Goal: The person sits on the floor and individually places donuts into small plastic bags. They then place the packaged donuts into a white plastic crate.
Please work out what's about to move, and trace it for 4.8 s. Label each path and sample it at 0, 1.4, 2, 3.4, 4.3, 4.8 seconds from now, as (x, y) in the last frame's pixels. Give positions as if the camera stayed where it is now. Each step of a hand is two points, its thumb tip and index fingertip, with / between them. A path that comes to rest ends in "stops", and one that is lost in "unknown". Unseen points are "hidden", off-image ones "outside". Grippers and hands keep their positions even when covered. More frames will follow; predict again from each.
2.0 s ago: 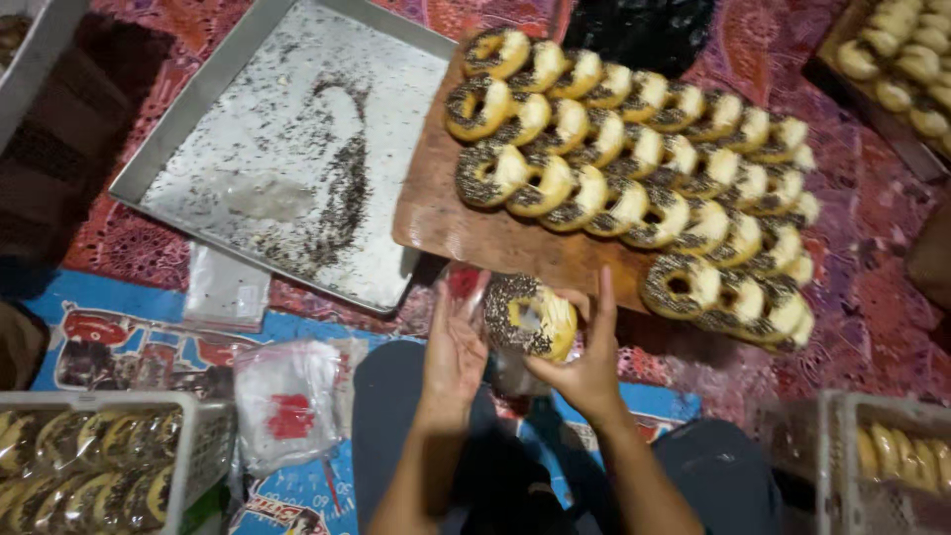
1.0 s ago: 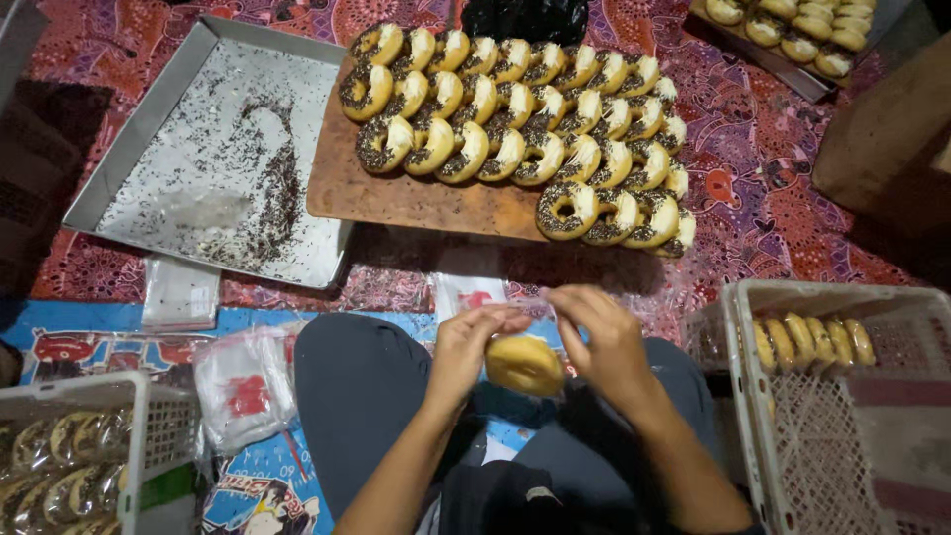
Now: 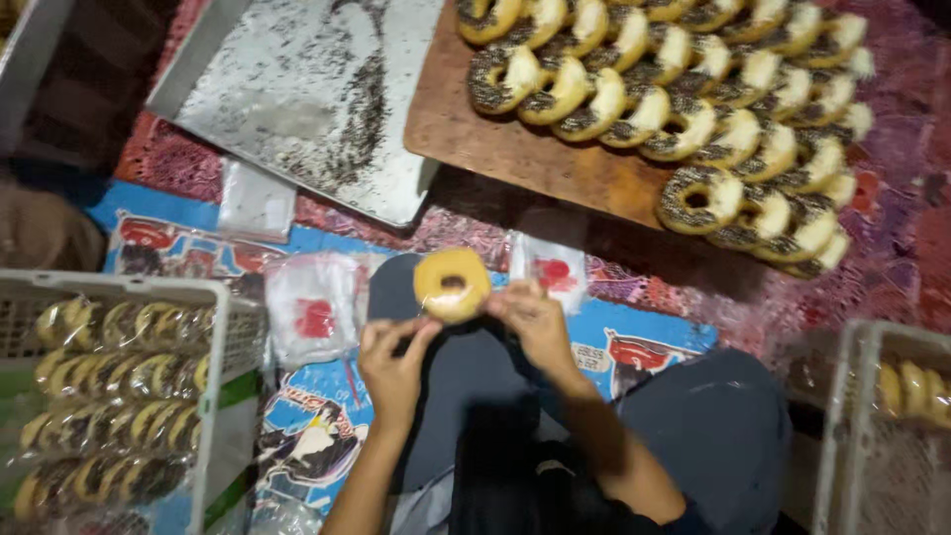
sprinkled donut: (450, 284) hidden (631, 273) (631, 273) (631, 273) hidden
sprinkled donut: (502, 79) (502, 79) (502, 232) (604, 413) (553, 288) (643, 275)
clear plastic bag with red logo: (450, 287) hidden (631, 273) (631, 273) (631, 273) hidden
clear plastic bag with red logo: (548, 273) (386, 235) (459, 220) (605, 428) (554, 287) (648, 274)
left hand: (430, 328)/(421, 321) (373, 223)/(399, 213) (440, 211)/(469, 199) (568, 386)/(624, 372) (492, 324)/(493, 314) (525, 291)/(513, 237)
right hand: (500, 303)/(495, 304) (469, 179)/(509, 98) (498, 279)/(591, 184) (595, 430)/(587, 387) (579, 291)/(583, 280) (522, 260)/(515, 246)

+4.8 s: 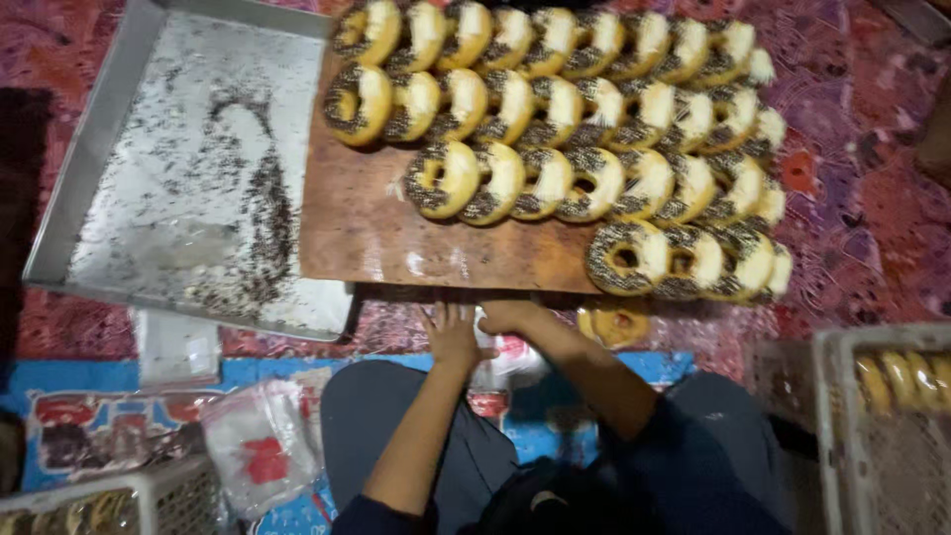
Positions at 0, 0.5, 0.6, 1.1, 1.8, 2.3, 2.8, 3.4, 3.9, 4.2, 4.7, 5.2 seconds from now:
sprinkled donut: (441, 180) (441, 180) (441, 180) (449, 352) (478, 375) (540, 512) outside (383, 438) (587, 318) (581, 336) (906, 445) hidden
clear plastic bag with red logo: (505, 349) (354, 351) (338, 346) (385, 334) (468, 395) outside (448, 490) (379, 448) (592, 321) (591, 337) (941, 450) hidden
left hand: (494, 356)/(469, 299) (347, 333)/(388, 326) (317, 325)/(351, 305) (388, 329)/(407, 303) (457, 361)/(475, 344) (511, 470)/(532, 458) outside (353, 479)/(350, 474) (554, 346)/(547, 330) (557, 358)/(553, 342) (622, 453)/(625, 418) (479, 359)/(444, 306)
right hand: (484, 322)/(474, 306) (448, 339)/(458, 248) (430, 271)/(451, 150) (447, 409)/(521, 291) (495, 444)/(598, 351) (582, 487)/(560, 455) outside/(589, 509) (430, 418)/(430, 409) (593, 332)/(599, 318) (602, 343)/(592, 321) (904, 468)/outside (533, 342)/(521, 320)

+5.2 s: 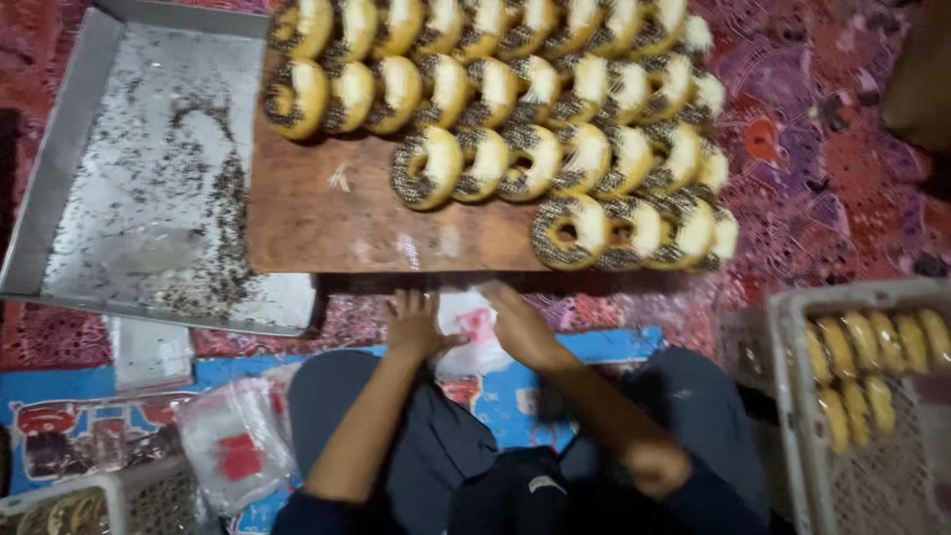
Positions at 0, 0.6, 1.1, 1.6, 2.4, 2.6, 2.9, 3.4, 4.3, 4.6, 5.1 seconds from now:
sprinkled donut: (426, 166) (426, 166) (413, 270) (442, 381) (488, 360) (496, 433) (504, 522) outside (369, 428) (358, 427) (564, 315)
clear plastic bag with red logo: (471, 330) (411, 326) (336, 305) (374, 344) (479, 353) (495, 425) (504, 520) outside (368, 433) (358, 430) (564, 315)
left hand: (463, 339)/(430, 290) (383, 311)/(401, 299) (312, 293)/(356, 267) (366, 344)/(389, 311) (462, 358)/(482, 341) (498, 427)/(468, 365) (490, 453)/(519, 445) (496, 493)/(515, 486) (327, 429)/(339, 418) (340, 455)/(340, 456) (472, 348)/(447, 312)
right hand: (512, 321)/(500, 300) (429, 356)/(425, 345) (423, 305)/(480, 195) (452, 417)/(572, 320) (509, 430)/(615, 368) (536, 416)/(533, 392) (551, 500)/(528, 461) (546, 506)/(537, 473) (422, 385)/(408, 385) (411, 420)/(413, 419) (556, 317)/(576, 305)

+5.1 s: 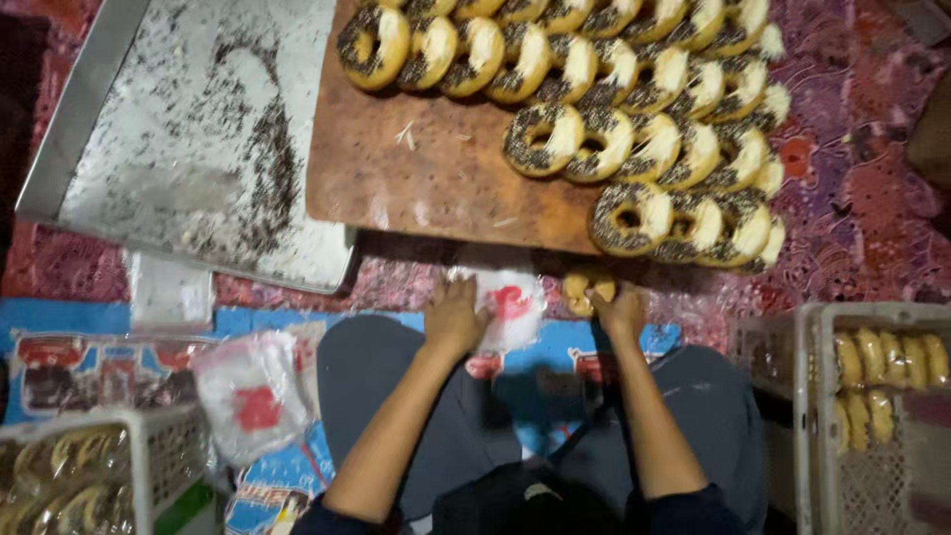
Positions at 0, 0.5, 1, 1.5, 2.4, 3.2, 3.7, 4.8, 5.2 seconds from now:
sprinkled donut: (542, 140) (542, 140) (542, 140) (507, 316) (589, 534) (410, 387) (559, 273) (599, 290) (599, 290)
clear plastic bag with red logo: (505, 306) (496, 308) (403, 277) (455, 311) outside (407, 394) (558, 274) (599, 290) (599, 290)
clear plastic bag with red logo: hidden hidden hidden hidden (432, 302) (432, 302) (410, 281) (489, 422) (548, 437)
left hand: (494, 316)/(471, 279) (480, 310)/(454, 258) (389, 261)/(425, 247) (468, 294)/(465, 276) (556, 490)/(566, 477) (382, 420)/(375, 416) (405, 307)/(395, 294) (481, 353)/(512, 354) (509, 352)/(519, 345)
right hand: (576, 294)/(595, 284) (485, 299)/(492, 293) (525, 197)/(571, 97) (498, 373)/(590, 264) (661, 447)/(663, 410) (456, 376)/(455, 370) (568, 284)/(585, 282) (497, 421)/(491, 396) (544, 401)/(569, 359)

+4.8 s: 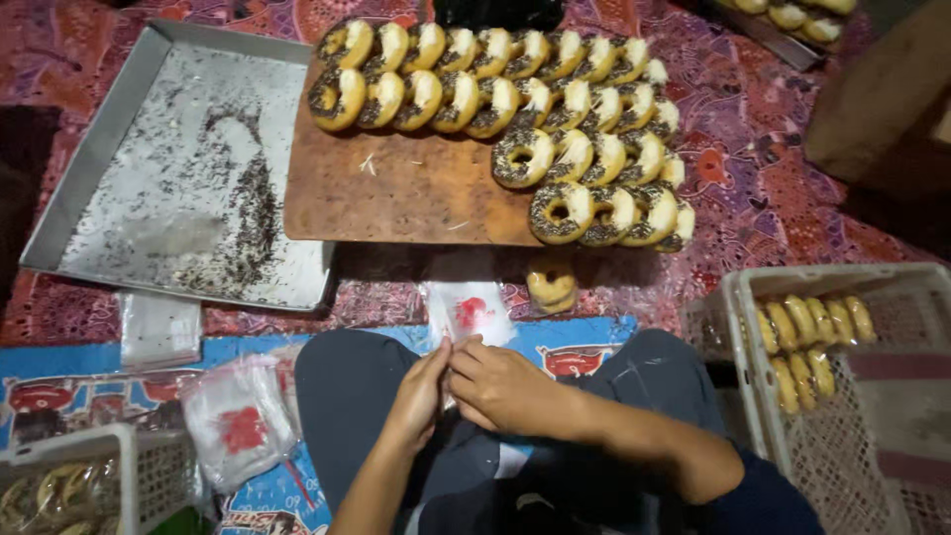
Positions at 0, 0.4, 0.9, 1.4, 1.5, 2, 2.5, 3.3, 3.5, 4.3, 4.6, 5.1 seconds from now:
sprinkled donut: (551, 282) (551, 282) (551, 282) (551, 282) (551, 282) (551, 282) (551, 282) (551, 282) (551, 282) (551, 282) (515, 302) hidden
sprinkled donut: (560, 213) (560, 213) (560, 213) (561, 215) (564, 213) (532, 303) (473, 289) (520, 435) (525, 475) (412, 397) (509, 293) (596, 317)
clear plastic bag with red logo: (551, 282) (551, 282) (551, 282) (551, 282) (551, 282) (551, 282) (551, 282) (551, 282) (551, 282) (551, 282) (515, 302) hidden
clear plastic bag with red logo: (449, 379) (495, 377) (502, 327) (457, 255) (461, 242) (487, 277) (469, 281) (526, 431) (486, 419) (412, 395) (509, 292) (601, 315)
left hand: (445, 336)/(475, 338) (467, 327)/(476, 324) (504, 330)/(469, 300) (424, 257)/(448, 238) (431, 245)/(453, 224) (444, 291)/(470, 259) (471, 293)/(494, 284) (518, 417)/(529, 413) (533, 451)/(549, 440) (402, 422)/(397, 413) (493, 307)/(489, 302) (562, 352)/(554, 325)
right hand: (462, 390)/(454, 366) (496, 360)/(512, 319) (502, 391)/(498, 378) (561, 264)/(580, 171) (554, 266)/(590, 169) (510, 341)/(608, 261) (488, 337)/(568, 260) (605, 375)/(590, 342) (558, 469)/(532, 428) (454, 385)/(454, 383) (525, 293)/(533, 296) (593, 342)/(590, 306)

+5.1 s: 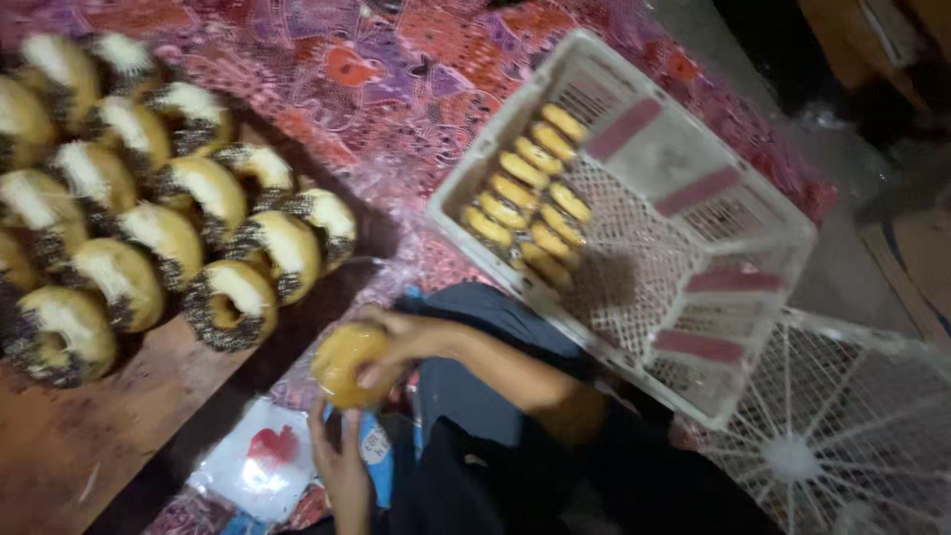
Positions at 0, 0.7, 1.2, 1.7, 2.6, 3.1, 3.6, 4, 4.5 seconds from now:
sprinkled donut: (354, 364) (597, 309) (623, 208) (590, 177) (551, 238) hidden hidden hidden hidden
clear plastic bag with red logo: (354, 364) (597, 309) (623, 208) (590, 177) (551, 238) hidden hidden hidden hidden
clear plastic bag with red logo: (262, 456) (262, 456) (262, 456) (262, 456) (262, 456) (292, 442) outside outside outside
left hand: (363, 411)/(336, 388) (393, 485)/(375, 446) (348, 484)/(333, 454) (544, 285)/(530, 234) (270, 457)/(209, 440) (267, 471)/(201, 463) outside outside outside
right hand: (379, 379)/(357, 324) (576, 312)/(591, 262) (610, 196)/(658, 142) (572, 199)/(612, 129) (318, 428)/(290, 424) (270, 437)/(261, 420) (190, 523)/(183, 504) outside outside

